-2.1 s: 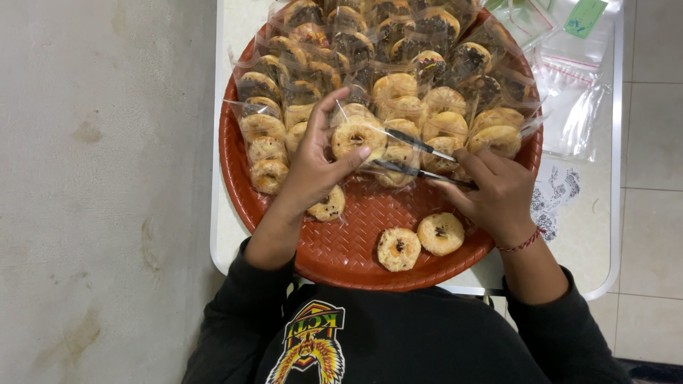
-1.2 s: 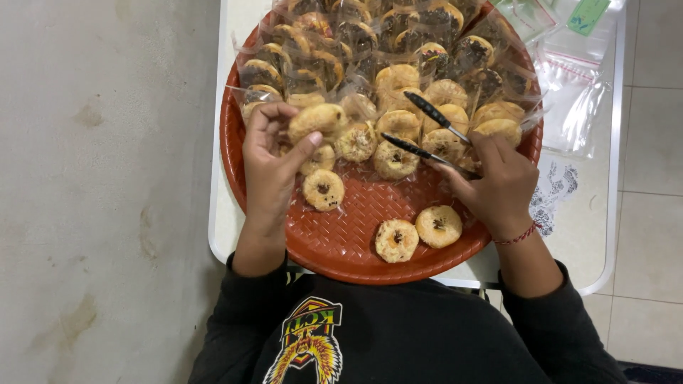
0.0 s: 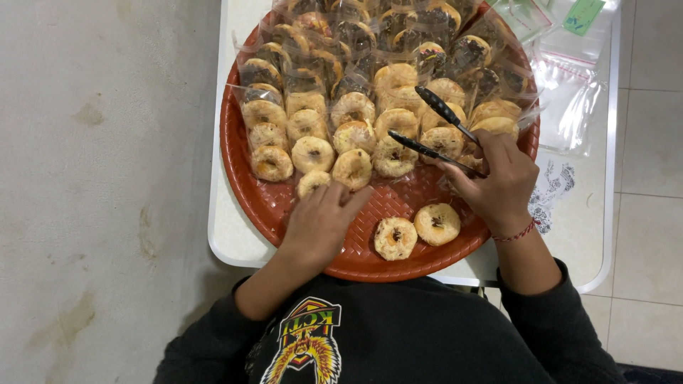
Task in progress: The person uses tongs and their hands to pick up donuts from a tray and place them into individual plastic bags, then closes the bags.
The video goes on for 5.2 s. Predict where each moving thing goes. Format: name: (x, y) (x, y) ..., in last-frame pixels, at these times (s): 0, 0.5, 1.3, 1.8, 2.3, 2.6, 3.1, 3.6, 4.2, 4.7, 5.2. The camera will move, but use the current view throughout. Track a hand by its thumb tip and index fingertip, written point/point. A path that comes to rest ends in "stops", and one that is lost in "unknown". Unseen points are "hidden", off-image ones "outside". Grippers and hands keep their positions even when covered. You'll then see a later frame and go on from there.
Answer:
metal tongs with black tips: (449, 140) (447, 146) (447, 145) (422, 198) (415, 198) stops
bagged plain golden donut: (352, 169) (351, 147) (351, 154) stops
bagged pale speckled donut: (314, 186) (308, 160) (302, 164) stops
clear plastic bag: hidden hidden hidden hidden hidden hidden (567, 94) (616, 75) (404, 115) (399, 135) (371, 125)
left hand: (346, 217)/(373, 193) (329, 185)/(355, 172) (352, 196)/(352, 183) (348, 173)/(347, 170) (350, 174)/(337, 189) (343, 171)/(331, 185) (338, 170)/(328, 185) (336, 166)/(326, 183) (399, 140)/(399, 131) (392, 148)/(365, 150) (370, 129)/(348, 145)
right hand: (441, 156)/(472, 133) (440, 158)/(468, 137) (440, 158)/(469, 125) (442, 209)/(433, 175) (573, 85)/(563, 84) (550, 101)/(565, 81) (550, 100)/(551, 92) (645, 84)/(613, 81) (444, 114)/(440, 153) (442, 118)/(441, 109) (571, 112)/(557, 116)

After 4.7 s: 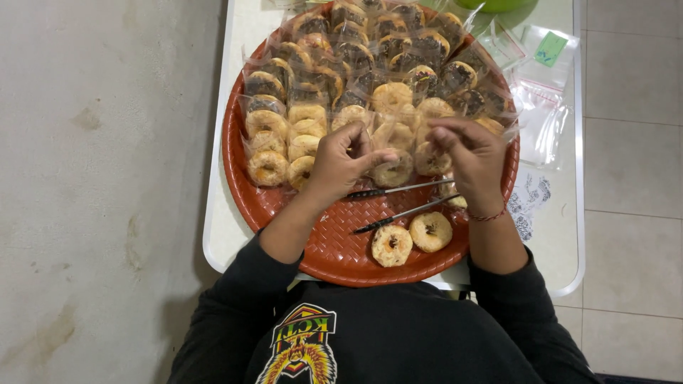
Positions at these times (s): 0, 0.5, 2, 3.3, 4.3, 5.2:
clear plastic bag: (397, 144) (373, 132) (385, 153) (398, 152) (360, 132) (338, 122)
left hand: (392, 154)/(365, 157) (373, 136)/(352, 150) (389, 154)/(379, 126) (409, 178)/(408, 178) (336, 121)/(345, 97) (313, 122)/(312, 94)
right hand: (436, 129)/(435, 121) (543, 130)/(531, 134) (396, 157)/(391, 148) (379, 162)/(380, 150) (391, 175)/(389, 160) (460, 212)/(440, 185)

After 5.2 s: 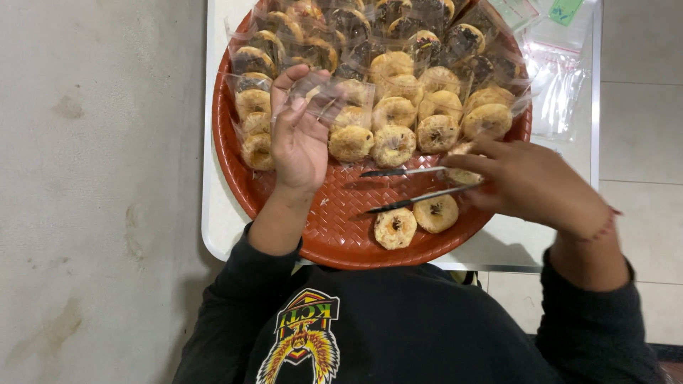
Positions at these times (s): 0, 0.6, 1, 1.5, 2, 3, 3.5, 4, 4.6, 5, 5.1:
metal tongs with black tips: (425, 183) (422, 195) (424, 186) (423, 202) (414, 181) (425, 170) (425, 164) (424, 162) (424, 157) stops
pale donut with chocolate sprinkles: (395, 227) (359, 207) (357, 204) (357, 204) (351, 185) (360, 162) (362, 153) (364, 147) (365, 141) stops
clear plastic bag: (333, 105) (331, 105) (325, 103) (323, 102) (313, 112) (302, 153) (315, 147) (321, 148) (335, 138) stops
left hand: (306, 105)/(304, 74) (303, 103)/(301, 72) (298, 103)/(295, 72) (296, 102)/(290, 71) (291, 113)/(288, 76) (302, 175)/(291, 119) (316, 174)/(299, 121) (318, 174)/(306, 118) (324, 151)/(307, 106) (324, 147)/(304, 104) (330, 151)/(310, 104)
right hand: (467, 194)/(445, 166) (462, 204)/(440, 173) (449, 188)/(461, 175) (431, 206)/(463, 183) (432, 199)/(454, 171) (436, 185)/(450, 158) (437, 178)/(451, 155) (436, 177)/(451, 153) (434, 171)/(455, 146) stops

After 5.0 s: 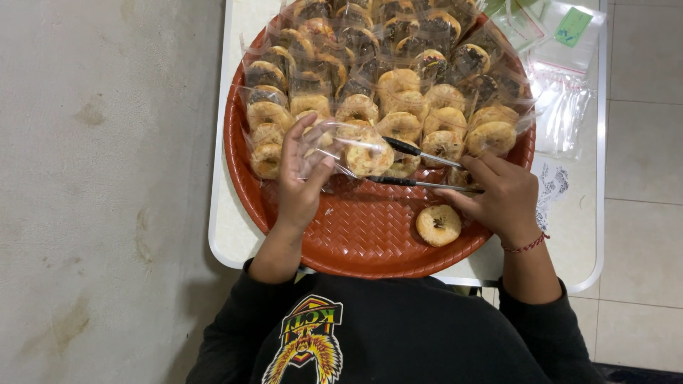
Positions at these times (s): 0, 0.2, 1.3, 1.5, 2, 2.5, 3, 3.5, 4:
metal tongs with black tips: (427, 171) (427, 171) (427, 177) (427, 174) (426, 176) (425, 178) (424, 178) (423, 178) (424, 185)
pale donut with chocolate sprinkles: (369, 155) (369, 154) (364, 166) (360, 162) (359, 164) (357, 167) (351, 166) (347, 167) (302, 148)
clear plastic bag: (341, 149) (343, 151) (350, 166) (350, 162) (357, 164) (362, 167) (362, 166) (361, 167) (311, 145)
left hand: (331, 159)/(313, 117) (336, 164)/(319, 118) (350, 165)/(307, 113) (346, 163)/(303, 117) (355, 168)/(315, 116) (361, 173)/(324, 118) (351, 165)/(325, 123) (357, 176)/(343, 135) (312, 148)/(284, 130)
right hand: (438, 187)/(461, 164) (439, 186)/(462, 162) (438, 188)/(460, 166) (438, 188)/(461, 165) (438, 188)/(461, 168) (439, 190)/(458, 169) (440, 188)/(461, 169) (438, 188)/(461, 168) (437, 202)/(449, 170)

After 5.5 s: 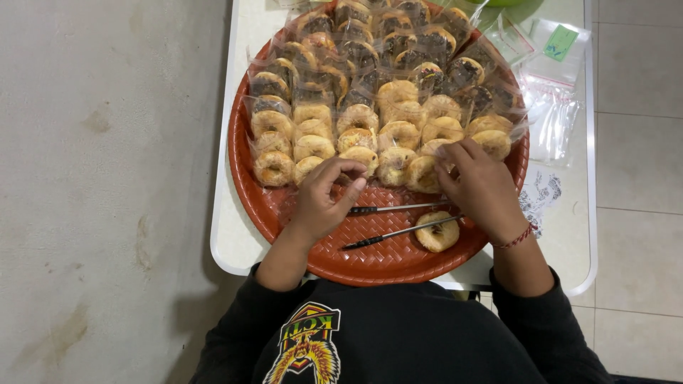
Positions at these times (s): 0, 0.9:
right hand: (437, 168)/(442, 156) (528, 129)/(534, 113)

